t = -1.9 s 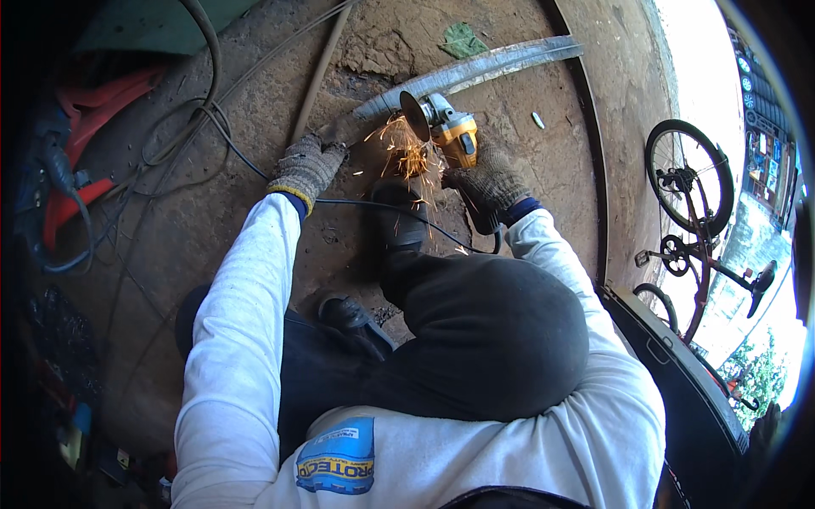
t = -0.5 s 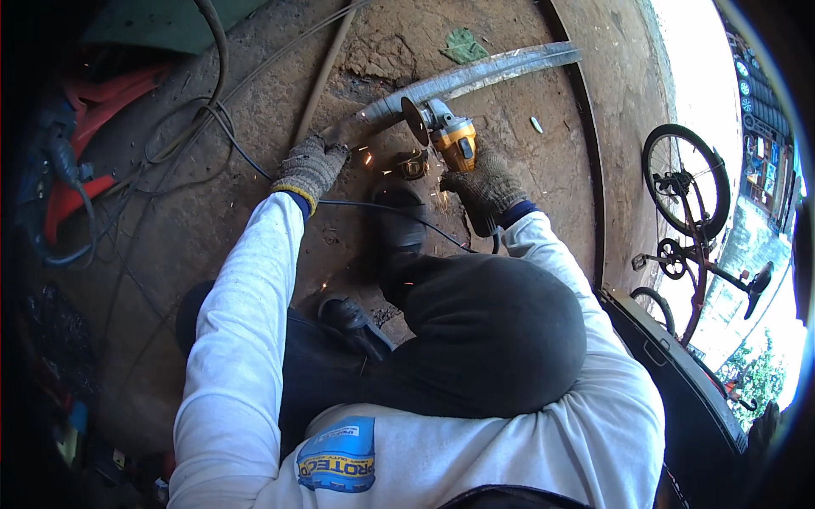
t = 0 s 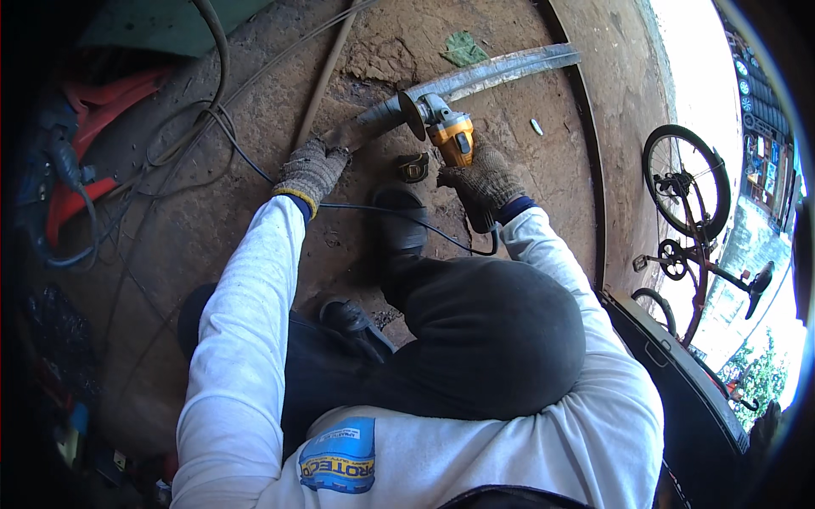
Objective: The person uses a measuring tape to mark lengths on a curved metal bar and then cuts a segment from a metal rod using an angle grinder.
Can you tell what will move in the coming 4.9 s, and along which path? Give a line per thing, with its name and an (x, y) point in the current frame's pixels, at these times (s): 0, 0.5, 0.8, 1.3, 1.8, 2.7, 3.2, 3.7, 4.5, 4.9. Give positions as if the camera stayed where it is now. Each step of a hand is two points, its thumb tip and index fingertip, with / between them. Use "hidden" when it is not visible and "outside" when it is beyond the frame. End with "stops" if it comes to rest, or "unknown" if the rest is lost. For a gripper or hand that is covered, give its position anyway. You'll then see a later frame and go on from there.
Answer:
yellow angle grinder: (450, 136) (492, 146) (498, 140) (523, 142) (534, 165) (536, 177) (534, 172) (511, 140) stops
thin metal rod: (382, 120) (380, 112) (380, 112) (380, 112) (454, 83) (434, 98) (414, 96) (390, 22) (397, 39) (418, 41)
left hand: (345, 151)/(320, 145) (320, 150)/(291, 132) (447, 218)/(427, 182) (488, 221)/(449, 186) (422, 103)/(419, 85) (396, 142)/(374, 125) (364, 151)/(358, 151) (329, 112)/(328, 110) (322, 121)/(320, 116) (305, 133)/(296, 117)
right hand: (442, 178)/(461, 140) (485, 156)/(465, 153) (533, 139)/(473, 130) (486, 148)/(491, 148) (507, 170)/(509, 173) (504, 189)/(522, 188) (495, 184)/(528, 189) (467, 154)/(512, 154) (527, 131)/(536, 121) (539, 131)/(541, 131)

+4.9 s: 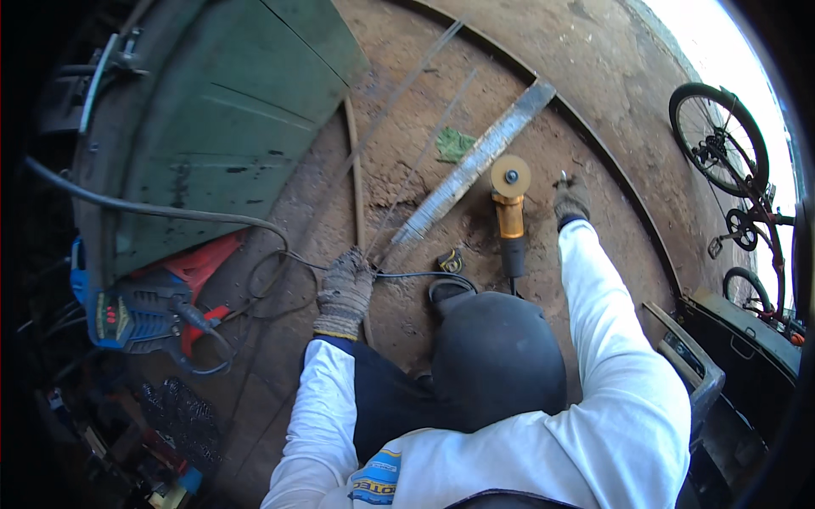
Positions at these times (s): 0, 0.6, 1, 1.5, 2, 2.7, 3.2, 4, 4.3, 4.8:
thin metal rod: (420, 158) (393, 240) (401, 306) (392, 315) (379, 363) (375, 400) outside (729, 294) (750, 127) (673, 40)
black and yellow tape measure: (451, 262) (451, 262) (451, 262) (454, 262) (126, 182) (113, 115) stops
small white chalk piece: (564, 177) (554, 329) hidden hidden hidden (105, 103) stops
left hand: (364, 266)/(355, 254) (327, 364)/(317, 351) (348, 429)/(335, 416) (348, 417)/(336, 408) (351, 463)/(337, 449) (370, 507)/(360, 492) outside (303, 496)/(284, 467) (372, 449)/(306, 387) outside
right hand: (561, 179)/(565, 176) (541, 334)/(539, 331) (466, 289)/(488, 285) (452, 256)/(485, 239) (134, 167)/(137, 100) (235, 289)/(235, 72) unknown

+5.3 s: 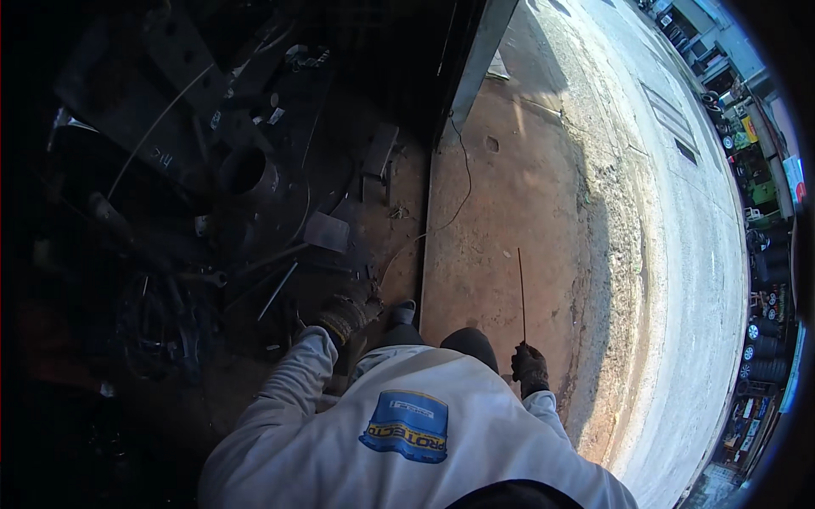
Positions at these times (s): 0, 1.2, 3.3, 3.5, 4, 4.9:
thin metal rod: (523, 324) (450, 125) (356, 24) stops
left hand: (381, 300)/(379, 289) (386, 230)/(375, 226) (252, 52)/(242, 49) (249, 55)/(236, 52) (242, 65)/(229, 64) (243, 66)/(219, 78)
right hand: (519, 344)/(517, 346) (464, 131)/(464, 139) (359, 25)/(355, 28) stops

